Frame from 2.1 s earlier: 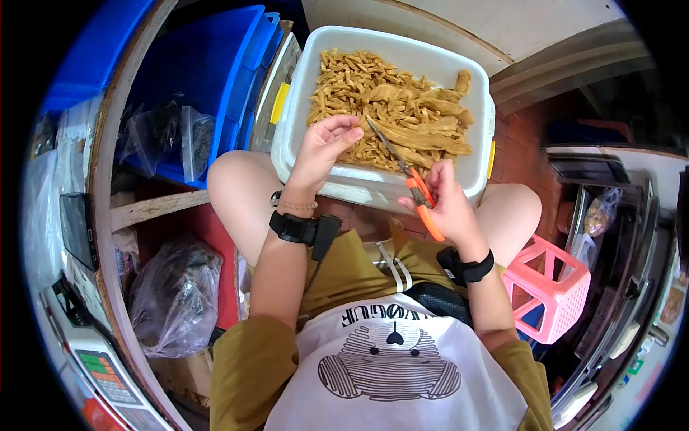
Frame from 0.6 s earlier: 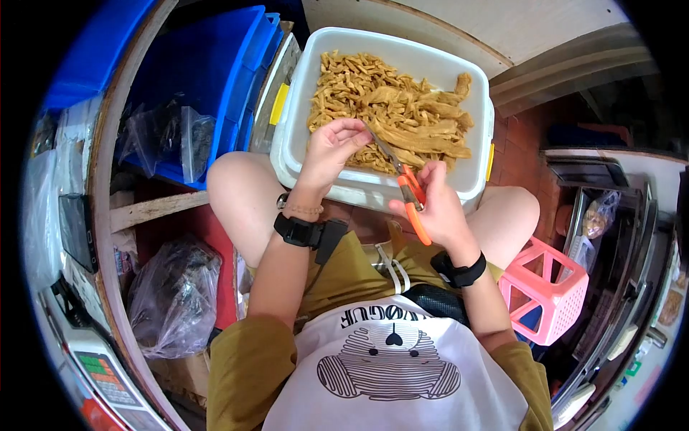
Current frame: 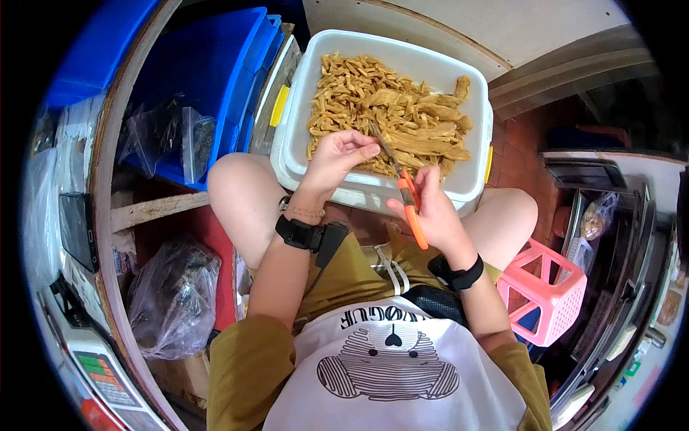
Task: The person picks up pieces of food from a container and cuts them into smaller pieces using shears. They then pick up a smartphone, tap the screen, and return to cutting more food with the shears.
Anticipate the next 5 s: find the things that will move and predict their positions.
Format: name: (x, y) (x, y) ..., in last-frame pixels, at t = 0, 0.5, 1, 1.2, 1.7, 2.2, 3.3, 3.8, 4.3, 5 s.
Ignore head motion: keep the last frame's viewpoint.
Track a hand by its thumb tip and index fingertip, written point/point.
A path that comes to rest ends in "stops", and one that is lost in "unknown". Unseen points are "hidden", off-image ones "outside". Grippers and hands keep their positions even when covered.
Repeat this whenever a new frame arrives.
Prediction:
orange-handled shears: (404, 183) (410, 176) (403, 180) (403, 182) (403, 183) (405, 185) (440, 172) (571, 282) (560, 240) (479, 188)
small tan piece of dried food: (374, 144) (353, 134) (361, 134) (366, 133) (365, 127) hidden hidden hidden hidden hidden
left hand: (374, 147)/(374, 141) (352, 126)/(352, 120) (362, 134)/(365, 126) (364, 132)/(365, 125) (368, 132)/(363, 122) (368, 142)/(346, 132) (354, 132)/(364, 125) (348, 132)/(356, 127) (343, 131)/(349, 125) (361, 134)/(360, 127)
right hand: (389, 201)/(423, 183) (398, 198)/(433, 177) (392, 205)/(426, 174) (392, 203)/(425, 174) (392, 202)/(419, 176) (393, 204)/(422, 182) (430, 189)/(450, 173) (566, 272)/(573, 277) (540, 229)/(566, 240) (467, 203)/(487, 165)

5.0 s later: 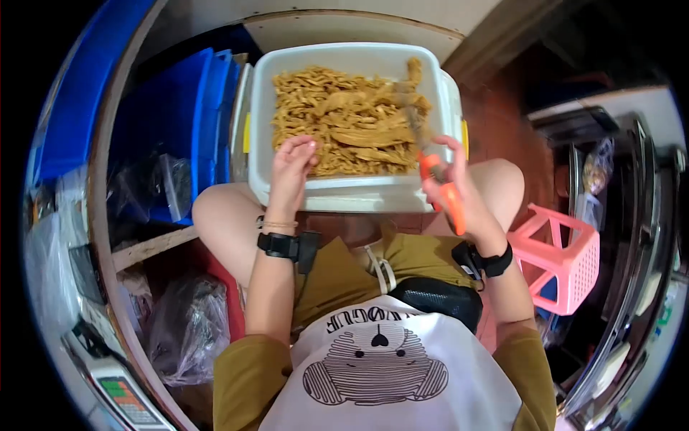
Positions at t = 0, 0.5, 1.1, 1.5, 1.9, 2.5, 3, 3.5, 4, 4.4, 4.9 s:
orange-handled shears: (431, 164) (360, 182) (466, 129) (462, 130) (442, 135) (383, 171) (373, 183) (371, 186) (371, 182) stops
long tan strip of dried food: (369, 137) (369, 137) (369, 137) (368, 128) (278, 114) (324, 151) (324, 153) (327, 157) (324, 152) (333, 154) (329, 147)
left hand: (311, 142)/(310, 135) (298, 139)/(298, 138) (347, 138)/(331, 117) (334, 120)/(325, 111) (273, 89)/(274, 81) (323, 138)/(327, 139) (327, 143)/(333, 144) (335, 151)/(340, 152) (327, 141)/(333, 142) (336, 149)/(341, 149) (334, 145)/(338, 144)
right hand: (418, 182)/(437, 139) (353, 205)/(371, 155) (465, 126)/(468, 121) (458, 126)/(460, 120) (431, 139)/(445, 123) (376, 194)/(406, 148) (361, 205)/(386, 163) (357, 204)/(385, 166) (364, 200)/(390, 176) (358, 197)/(386, 173) (360, 195)/(392, 176)

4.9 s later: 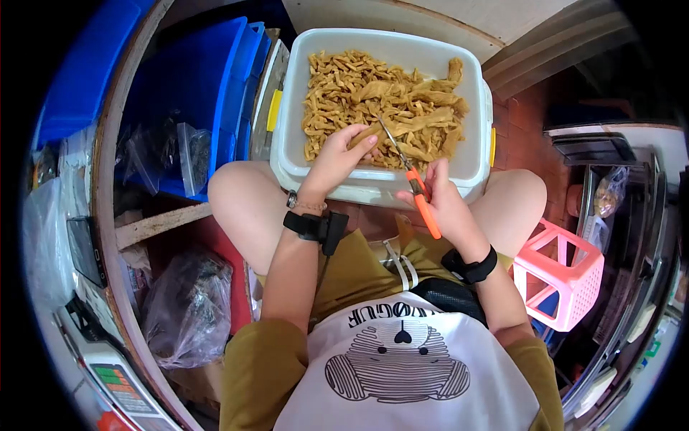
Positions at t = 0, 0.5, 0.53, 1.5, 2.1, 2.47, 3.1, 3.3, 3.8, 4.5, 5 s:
long tan strip of dried food: (367, 137) (355, 137) (355, 138) (353, 144) (361, 148) (358, 144) (362, 136) (364, 135) (358, 132) (367, 142) (362, 140)
left hand: (376, 136)/(377, 135) (359, 124)/(366, 124) (360, 125)/(367, 125) (360, 128)/(367, 134) (371, 138)/(371, 151) (366, 130)/(368, 139) (361, 123)/(370, 123) (366, 125)/(373, 124) (359, 121)/(365, 118) (369, 129)/(377, 135) (361, 125)/(369, 129)
right hand: (398, 192)/(431, 176) (398, 200)/(429, 169) (398, 200)/(428, 169) (387, 195)/(417, 166) (388, 196)/(419, 163) (393, 194)/(423, 167) (395, 195)/(427, 161) (396, 193)/(428, 159) (400, 195)/(428, 161) (395, 192)/(423, 158) (395, 194)/(426, 171)

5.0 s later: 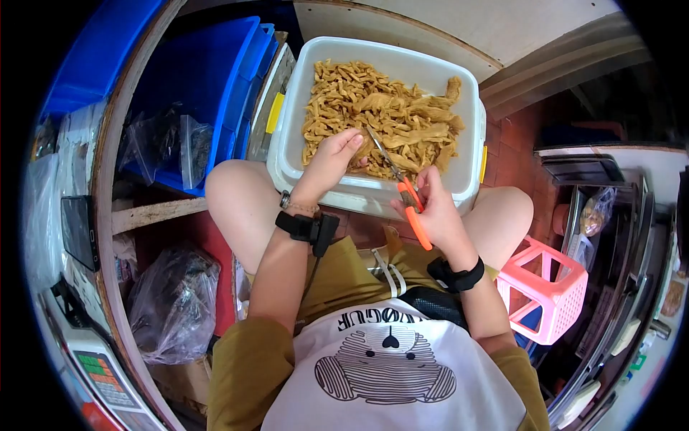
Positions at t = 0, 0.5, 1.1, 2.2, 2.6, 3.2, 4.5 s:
long tan strip of dried food: (361, 149) (366, 155) (352, 134) (365, 150) (360, 153) (365, 153) (359, 140)
left hand: (362, 134)/(369, 139) (374, 148)/(376, 154) (350, 121)/(357, 122) (369, 137)/(374, 143) (364, 135)/(368, 148) (370, 141)/(368, 157) (359, 130)/(360, 126)
right hand: (390, 202)/(421, 182) (392, 203)/(425, 181) (390, 206)/(427, 180) (388, 205)/(420, 178) (380, 205)/(412, 183) (388, 202)/(418, 179) (391, 202)/(428, 168)

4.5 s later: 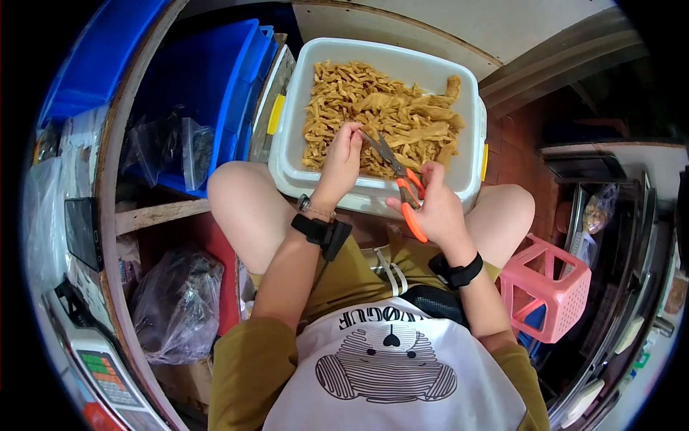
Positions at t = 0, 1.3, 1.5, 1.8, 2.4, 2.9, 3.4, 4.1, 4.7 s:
orange-handled shears: (404, 180) (405, 182) (403, 182) (409, 178) (399, 182) (400, 186) (404, 187) (405, 185) (380, 161)
left hand: (358, 130)/(360, 126) (377, 145)/(374, 140) (370, 139)/(367, 133) (360, 131)/(360, 127) (368, 135)/(371, 136) (364, 134)/(366, 135) (377, 149)/(377, 147) (372, 147)/(371, 145) (390, 159)/(382, 159)
right hand: (391, 201)/(428, 167) (388, 200)/(420, 180) (389, 197)/(423, 182) (395, 198)/(429, 177) (386, 201)/(418, 179) (389, 202)/(422, 183) (390, 205)/(422, 182) (393, 201)/(427, 185) (381, 192)/(401, 158)

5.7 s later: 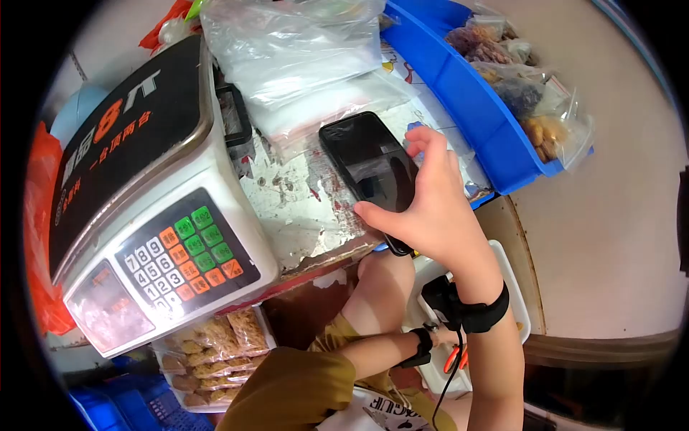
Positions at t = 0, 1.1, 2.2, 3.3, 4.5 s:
orange-handled shears: (456, 356) (460, 353) (462, 352) (467, 323) (495, 363)
black smartphone: (371, 172) (377, 171) (378, 173) (394, 188) (394, 188)
left hand: (461, 344)/(454, 339) (470, 339)/(463, 333) (467, 334)/(462, 330) (480, 320)/(470, 323) (454, 363)/(466, 367)
right hand: (371, 202)/(413, 138) (366, 204)/(404, 143) (369, 200)/(394, 150) (506, 324)/(525, 312) (482, 363)/(490, 360)

